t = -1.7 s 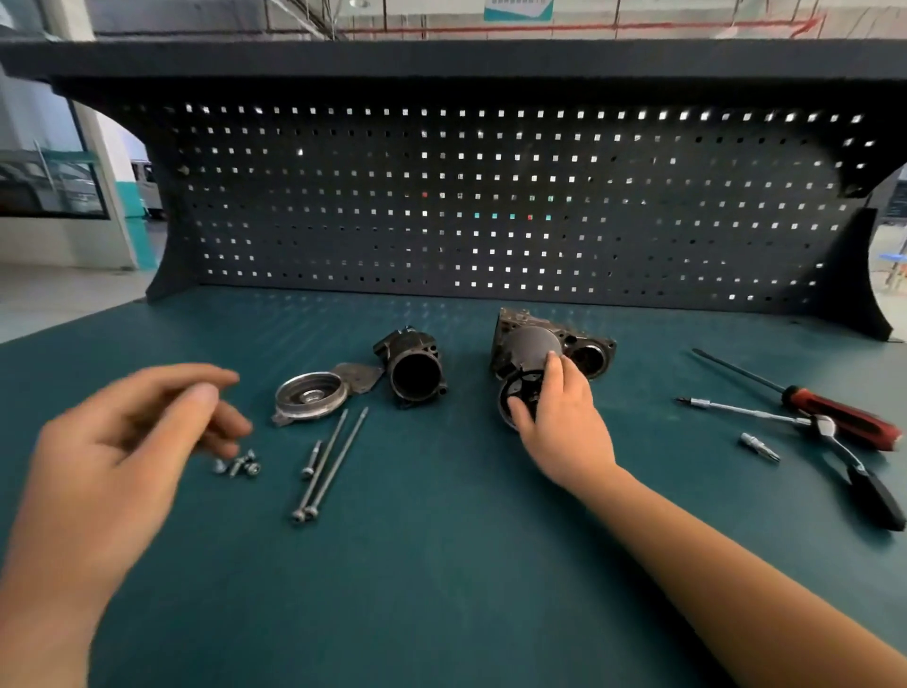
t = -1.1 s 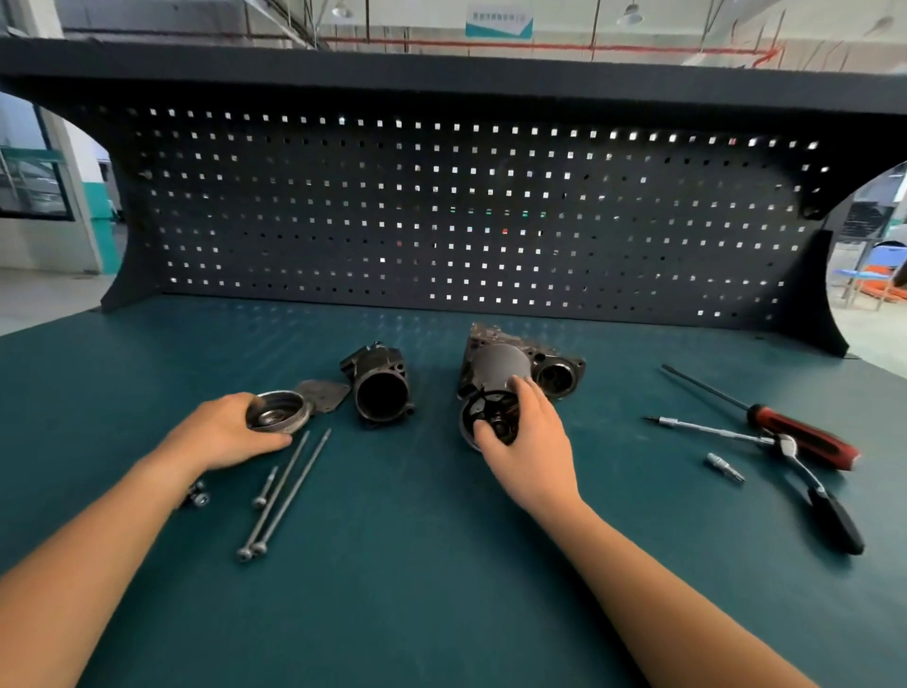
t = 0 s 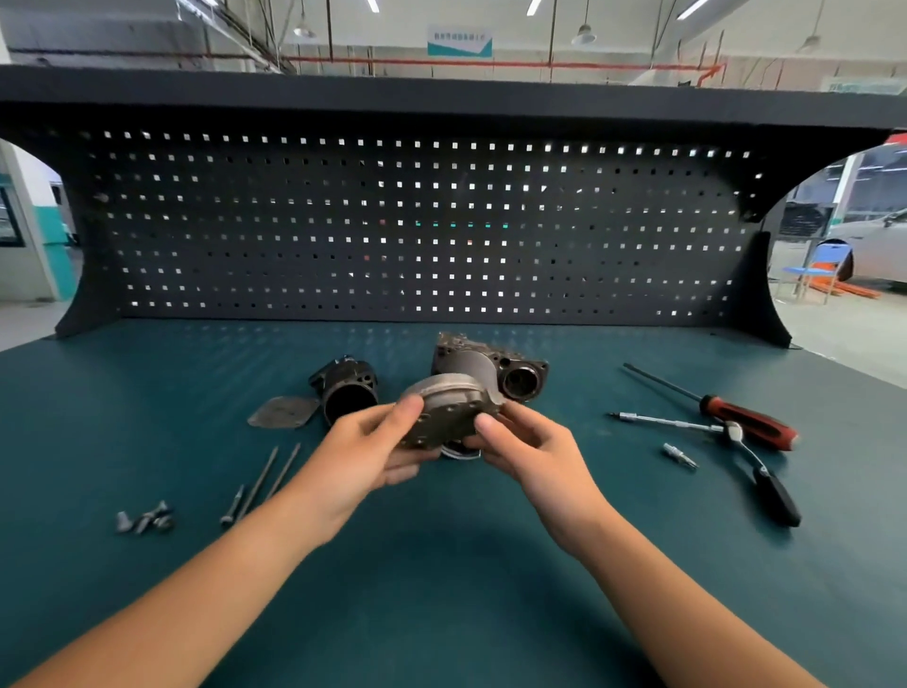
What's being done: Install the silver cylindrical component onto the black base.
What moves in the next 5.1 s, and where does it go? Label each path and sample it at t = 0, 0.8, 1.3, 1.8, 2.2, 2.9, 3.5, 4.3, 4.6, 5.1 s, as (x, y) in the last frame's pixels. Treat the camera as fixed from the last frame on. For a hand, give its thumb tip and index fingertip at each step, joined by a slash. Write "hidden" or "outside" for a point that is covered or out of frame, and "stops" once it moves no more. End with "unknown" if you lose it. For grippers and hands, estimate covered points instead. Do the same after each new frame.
round silver metal end cap: (446, 411) (416, 422) (421, 482) (411, 470) (438, 450) (464, 434) (463, 431) (460, 427) (457, 420) (460, 427)
left hand: (418, 400)/(440, 404) (387, 417)/(444, 458) (397, 458)/(423, 420) (381, 456)/(391, 441) (419, 445)/(419, 422) (428, 453)/(396, 422) (446, 452)/(429, 438) (467, 467)/(454, 391) (456, 455)/(449, 398) (461, 458)/(445, 389)
right hand: (469, 420)/(465, 400) (429, 448)/(433, 412) (428, 479)/(410, 449) (424, 478)/(428, 485) (434, 463)/(445, 431) (489, 439)/(502, 435) (477, 432)/(489, 379) (460, 449)/(468, 369) (455, 440)/(469, 363) (457, 473)/(472, 362)

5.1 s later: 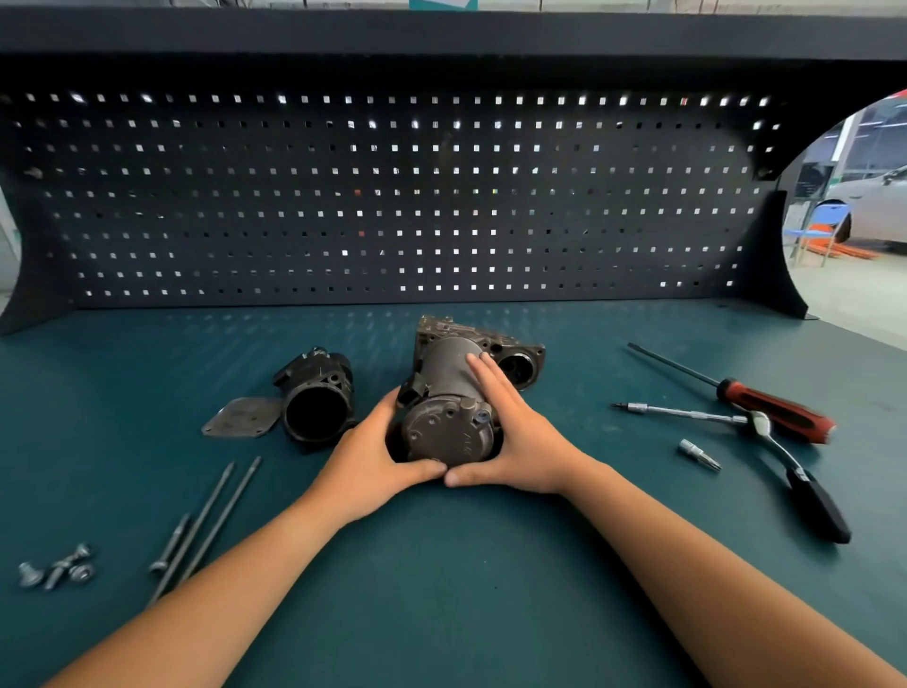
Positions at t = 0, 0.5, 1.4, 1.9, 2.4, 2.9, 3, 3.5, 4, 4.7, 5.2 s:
round silver metal end cap: (446, 430) (445, 427) (440, 426) (435, 426) (435, 427) (438, 427) (438, 427) (438, 427) (457, 432) (422, 428) (417, 448)
silver motor cylinder with dark base: (452, 365) (452, 364) (452, 362) (450, 362) (448, 362) (448, 364) (447, 363) (449, 363) (450, 359) (473, 369) (436, 357)
left hand: (447, 467)/(427, 386) (443, 464)/(430, 397) (452, 465)/(419, 376) (446, 444)/(408, 355) (442, 438)/(420, 374) (438, 468)/(407, 363) (438, 468)/(406, 361) (446, 463)/(407, 343) (443, 496)/(452, 406) (445, 449)/(434, 345) (437, 428)/(408, 360)
right hand: (442, 487)/(456, 356) (447, 473)/(455, 357) (447, 472)/(449, 360) (440, 482)/(446, 362) (427, 467)/(449, 356) (439, 473)/(453, 358) (437, 472)/(452, 357) (454, 453)/(472, 355) (518, 361)/(527, 362) (541, 328)/(574, 331) (434, 276)/(452, 278)

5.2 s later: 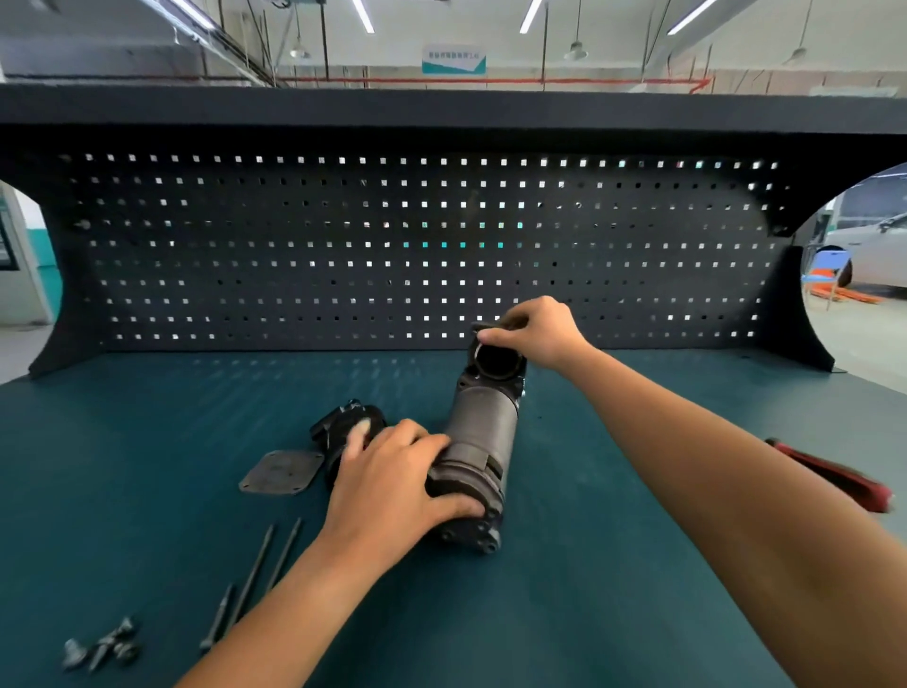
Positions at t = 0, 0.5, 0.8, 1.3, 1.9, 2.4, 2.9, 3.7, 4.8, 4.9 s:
round silver metal end cap: (466, 514) (506, 507) (521, 500) (540, 534) (564, 546) (511, 539) (535, 558) (529, 541) stops
silver motor cylinder with dark base: (485, 418) (488, 412) (485, 409) (512, 430) (546, 441) (510, 448) (525, 474) (534, 457) (544, 458) (544, 456)
left hand: (488, 494)/(454, 419) (506, 516)/(479, 455) (521, 540)/(501, 473) (553, 540)/(528, 488) (575, 532)/(585, 453) (516, 521)/(516, 454) (524, 529)/(509, 469) (547, 599)/(505, 460) (537, 590)/(513, 469) (556, 604)/(517, 461)
right hand: (475, 333)/(491, 334) (461, 326)/(461, 338) (461, 323)/(455, 338) (488, 327)/(497, 368) (477, 335)/(515, 371) (415, 372)/(468, 379) (413, 429)/(467, 420) (538, 604)/(552, 456) (542, 599)/(556, 462) (540, 583)/(557, 462)

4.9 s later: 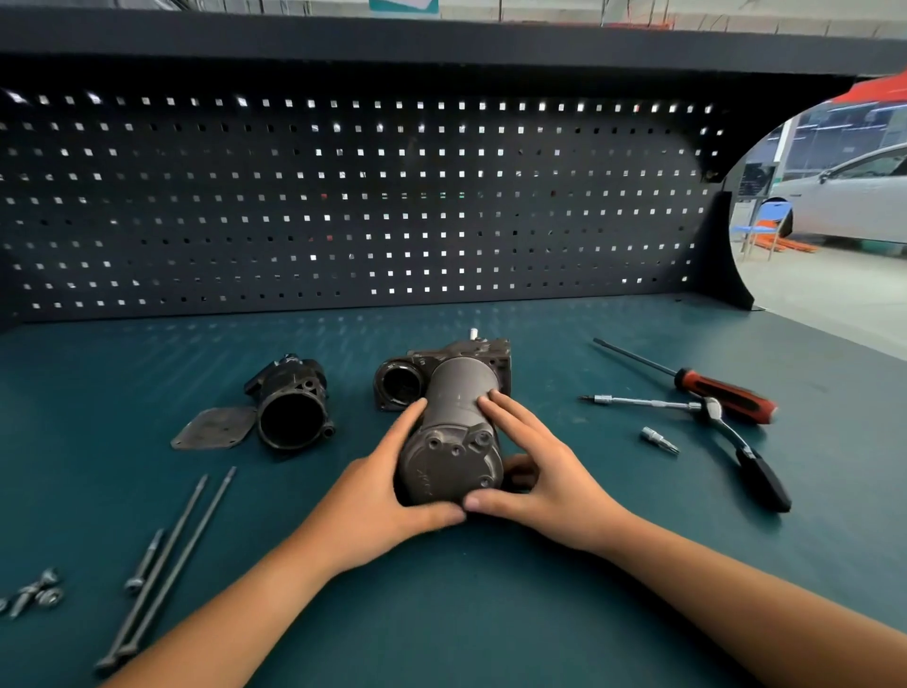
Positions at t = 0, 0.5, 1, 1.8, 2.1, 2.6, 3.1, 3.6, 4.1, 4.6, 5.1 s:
round silver metal end cap: (451, 467) (444, 463) (441, 464) (441, 452) (442, 453) (441, 460) (442, 460) (441, 454) (419, 399) (434, 244) (475, 244)
silver motor cylinder with dark base: (461, 389) (460, 384) (458, 385) (459, 381) (460, 382) (455, 385) (456, 388) (455, 387) (487, 380) (456, 385) (474, 383)
left hand: (469, 517)/(435, 395) (459, 511)/(426, 397) (446, 516)/(425, 402) (457, 501)/(433, 397) (462, 508)/(418, 388) (168, 530)/(179, 519) (179, 638)/(195, 628) (443, 489)/(421, 388) (416, 417)/(405, 362) (426, 220)/(401, 280) (462, 224)/(458, 255)
right hand: (458, 502)/(474, 393) (447, 506)/(467, 396) (450, 504)/(470, 398) (449, 489)/(469, 394) (451, 489)/(471, 396) (452, 501)/(471, 400) (450, 504)/(468, 398) (443, 493)/(481, 395) (423, 434)/(450, 355) (433, 237)/(462, 281) (485, 236)/(496, 188)

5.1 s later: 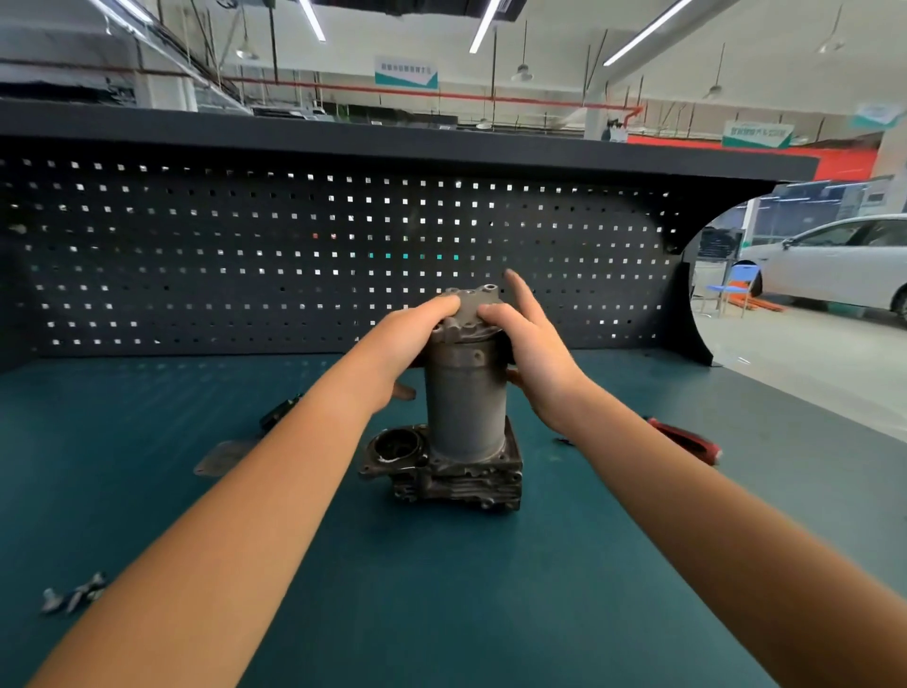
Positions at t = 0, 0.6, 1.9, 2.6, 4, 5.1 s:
round silver metal end cap: (469, 312) (467, 313) (471, 310) (471, 308) (490, 315) (485, 289)
left hand: (460, 297)/(454, 318) (445, 298)/(456, 278) (490, 309)/(476, 276) (470, 269)/(486, 284) (495, 307)/(521, 299) (503, 284)/(498, 267)
right hand: (477, 308)/(486, 270) (485, 305)/(462, 296) (425, 381)/(520, 291) (429, 380)/(500, 284) (450, 376)/(480, 332) (452, 379)/(552, 283)

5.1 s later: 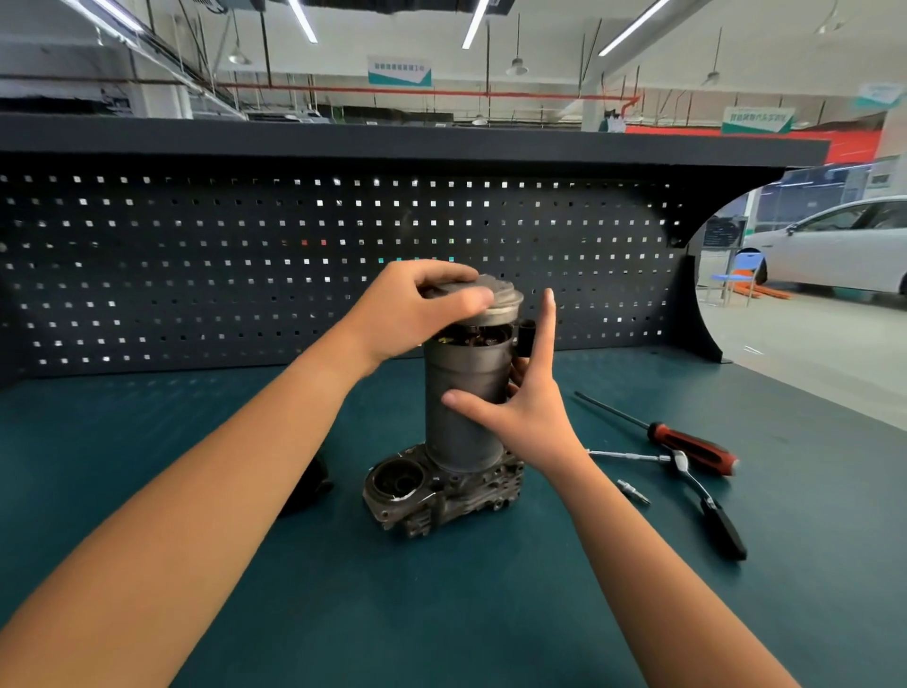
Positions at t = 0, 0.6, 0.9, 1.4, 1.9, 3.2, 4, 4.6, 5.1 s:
round silver metal end cap: (476, 299) (478, 315) (479, 316) (470, 319) stops
left hand: (494, 294)/(490, 274) (485, 323)/(499, 298) (497, 325)/(498, 293) (470, 370)/(443, 281) (482, 340)/(486, 303) (427, 292)/(467, 305) (460, 305)/(472, 324) (456, 303)/(474, 323) (269, 401)/(296, 391)
right hand: (444, 398)/(549, 290) (444, 395)/(547, 286) (445, 394)/(543, 287) (451, 392)/(549, 288) (447, 392)/(488, 300) (445, 397)/(485, 312) (436, 408)/(481, 305) (436, 409)/(484, 305) (436, 409)/(476, 308)

